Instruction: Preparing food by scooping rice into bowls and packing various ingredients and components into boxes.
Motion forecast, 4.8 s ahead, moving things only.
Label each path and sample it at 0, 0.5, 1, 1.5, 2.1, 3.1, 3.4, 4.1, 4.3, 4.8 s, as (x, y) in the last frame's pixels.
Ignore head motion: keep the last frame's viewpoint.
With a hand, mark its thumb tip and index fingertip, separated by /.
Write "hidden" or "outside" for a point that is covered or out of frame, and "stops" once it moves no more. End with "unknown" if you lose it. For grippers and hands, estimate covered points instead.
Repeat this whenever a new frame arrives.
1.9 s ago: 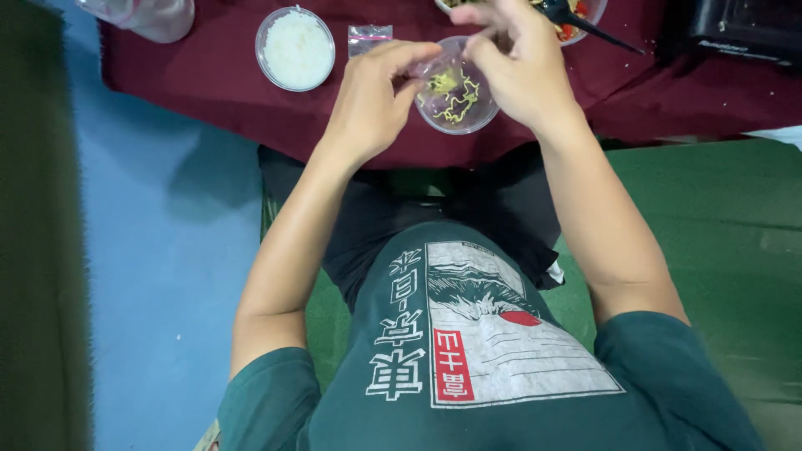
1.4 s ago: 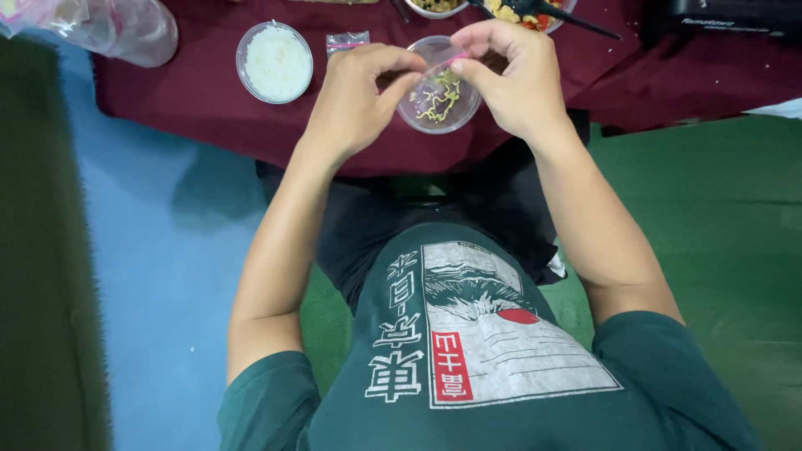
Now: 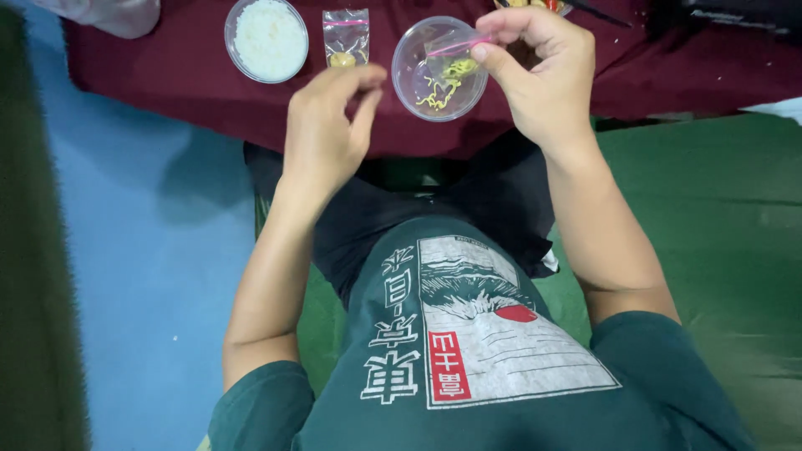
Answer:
small zip bag of yellow noodles: (457, 59) (434, 52) (419, 109) (407, 157) (433, 130) (391, 74) (381, 35) stops
clear round tub with noodle scraps: (440, 69) (440, 69) (440, 69) (440, 69) (446, 65) (475, 51) stops
left hand: (382, 94)/(385, 80) (432, 36)/(431, 39) unknown
right hand: (473, 44)/(481, 23) (443, 35)/(448, 27) unknown

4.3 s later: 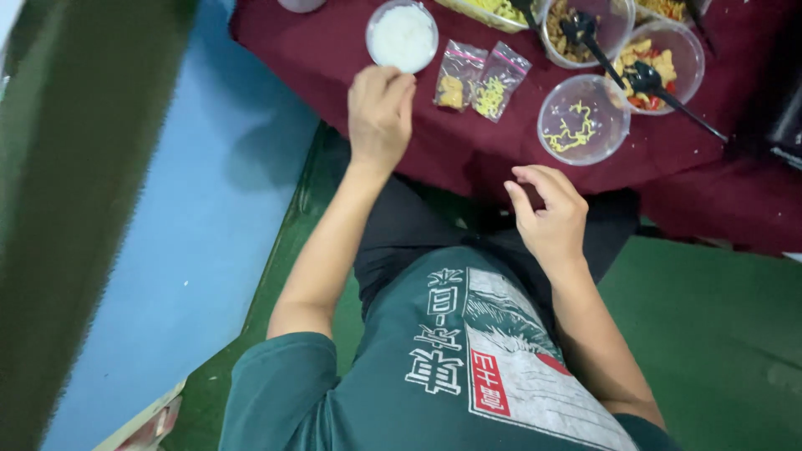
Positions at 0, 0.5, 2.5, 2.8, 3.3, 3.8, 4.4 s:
clear cup of white rice: (402, 36) (402, 36) (471, 104) (470, 134) (470, 131) (485, 96) (484, 74)
blue rice paddle: hidden hidden hidden (537, 144) (490, 140) (548, 63) (499, 83)
left hand: (411, 83)/(408, 82) (432, 185)/(422, 181) (454, 140)/(463, 61) (432, 138)/(476, 107) (428, 102)/(495, 119) (450, 63)/(510, 62) (441, 44)/(477, 50)
right hand: (511, 181)/(515, 173) (478, 205)/(482, 188) unknown

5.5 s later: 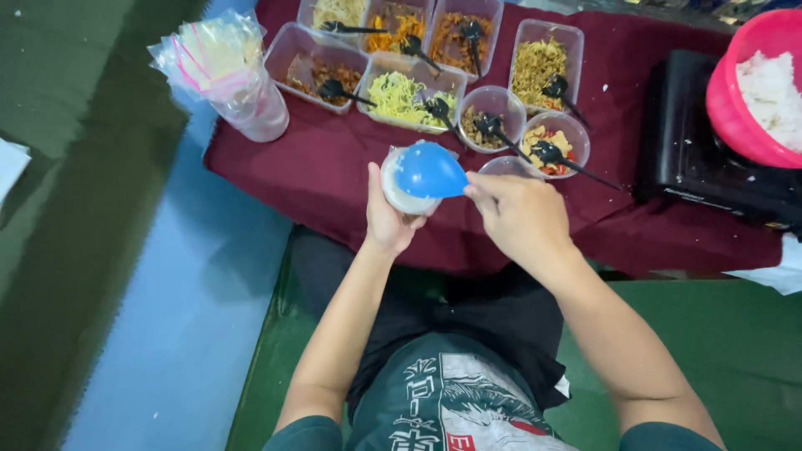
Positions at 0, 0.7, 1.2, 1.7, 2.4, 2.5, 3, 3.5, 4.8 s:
blue rice paddle: (436, 173) (434, 167) (427, 167) (439, 163) (427, 183) (439, 177) (419, 180) (430, 181) (442, 182)
left hand: (378, 163)/(420, 165) (380, 151)/(421, 157) (380, 158)/(432, 163) (376, 161)/(437, 164) (386, 163)/(440, 173) (385, 165)/(436, 171) (382, 163)/(433, 168) (380, 169)/(430, 175) (379, 170)/(422, 176)
right hand: (474, 193)/(461, 183) (480, 183)/(465, 173) (473, 182)/(468, 167) (476, 182)/(469, 168) (471, 195)/(465, 181) (475, 194)/(470, 179) (463, 192)/(459, 179) (471, 198)/(462, 187) (480, 196)/(468, 185)

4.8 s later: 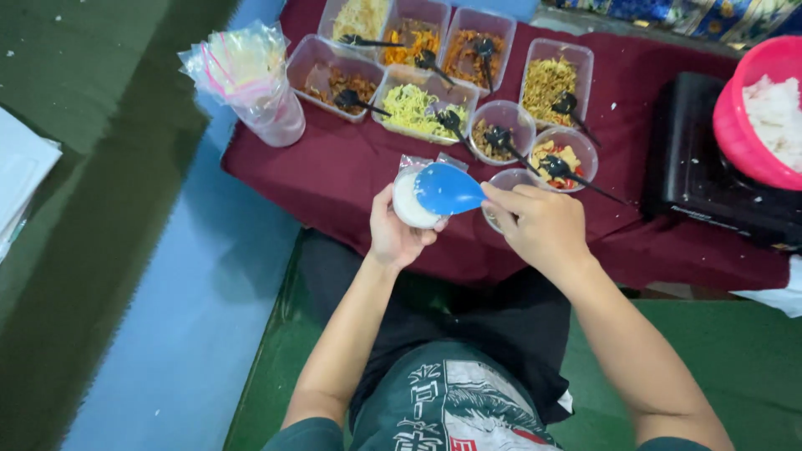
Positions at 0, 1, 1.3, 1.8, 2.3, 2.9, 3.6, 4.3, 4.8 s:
clear cup of white rice: (420, 199) (429, 179) (427, 186) (425, 188) (424, 185) (422, 189) (412, 191) (404, 193) (405, 199)
blue rice paddle: (452, 190) (453, 182) (450, 187) (455, 179) (436, 187) (434, 194) (424, 198) (415, 193) (427, 190)
left hand: (391, 177)/(433, 184) (400, 162)/(440, 169) (399, 164)/(445, 173) (399, 163)/(436, 168) (392, 164)/(428, 172) (396, 177)/(415, 159) (381, 188)/(405, 163) (357, 189)/(408, 172) (373, 182)/(418, 175)
right hand: (489, 206)/(478, 194) (497, 189)/(483, 180) (493, 191)/(480, 183) (496, 194)/(481, 184) (476, 200)/(465, 199) (470, 206)/(463, 202) (459, 208)/(450, 206) (450, 209)/(443, 210) (462, 198)/(456, 187)

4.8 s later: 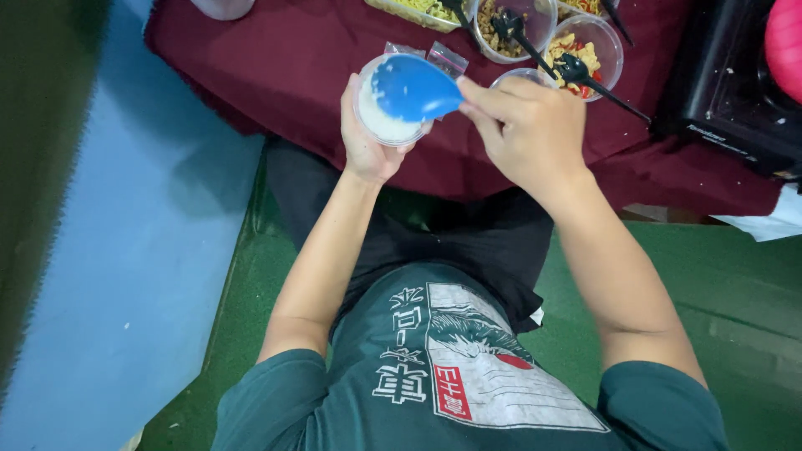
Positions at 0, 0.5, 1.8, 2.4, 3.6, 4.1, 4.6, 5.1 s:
blue rice paddle: (421, 90) (423, 108) (425, 104) (431, 89) (423, 115) (433, 106) (428, 101) (416, 119)
left hand: (353, 76)/(409, 70) (360, 77)/(417, 79) (351, 77)/(428, 87) (363, 78)/(431, 86) (345, 84)/(405, 77) (361, 81)/(413, 95) (357, 75)/(408, 83) (371, 77)/(398, 64)
right hand: (464, 102)/(458, 88) (465, 112)/(460, 102) (468, 107)/(464, 94) (468, 104)/(467, 90) (462, 129)/(453, 133) (470, 134)/(457, 130) (475, 142)/(461, 121) (460, 149)/(450, 130)

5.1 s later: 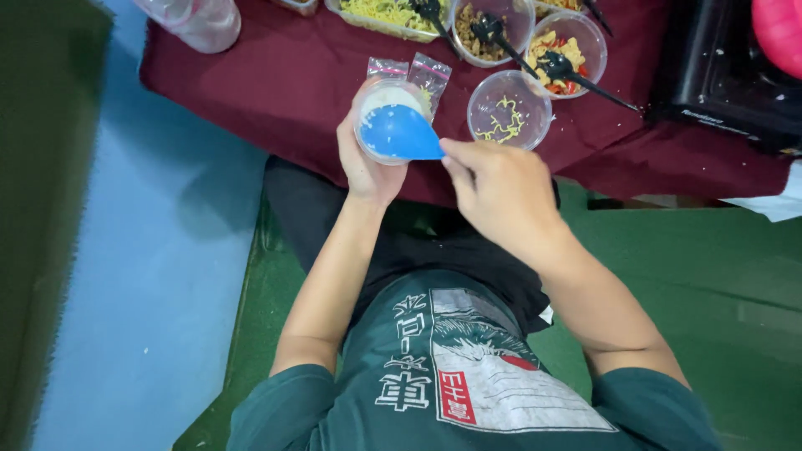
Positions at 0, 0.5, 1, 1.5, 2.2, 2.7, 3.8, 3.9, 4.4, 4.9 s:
blue rice paddle: (405, 135) (396, 133) (396, 132) (398, 129) (399, 137) (402, 133) (395, 149) (399, 130) (396, 148) (412, 111)
left hand: (357, 99)/(382, 84) (335, 116)/(388, 98) (334, 122)/(388, 103) (350, 122)/(377, 94) (337, 120)/(392, 107) (352, 119)/(378, 99) (331, 121)/(384, 102) (330, 121)/(387, 104) (333, 116)/(380, 94) (348, 107)/(405, 102)
right hand: (451, 160)/(440, 143) (443, 162)/(430, 152) (444, 165)/(434, 149) (447, 164)/(437, 147) (445, 168)/(434, 153) (449, 162)/(438, 147) (443, 173)/(432, 158) (443, 166)/(434, 148) (446, 168)/(436, 152) (458, 135)/(454, 123)

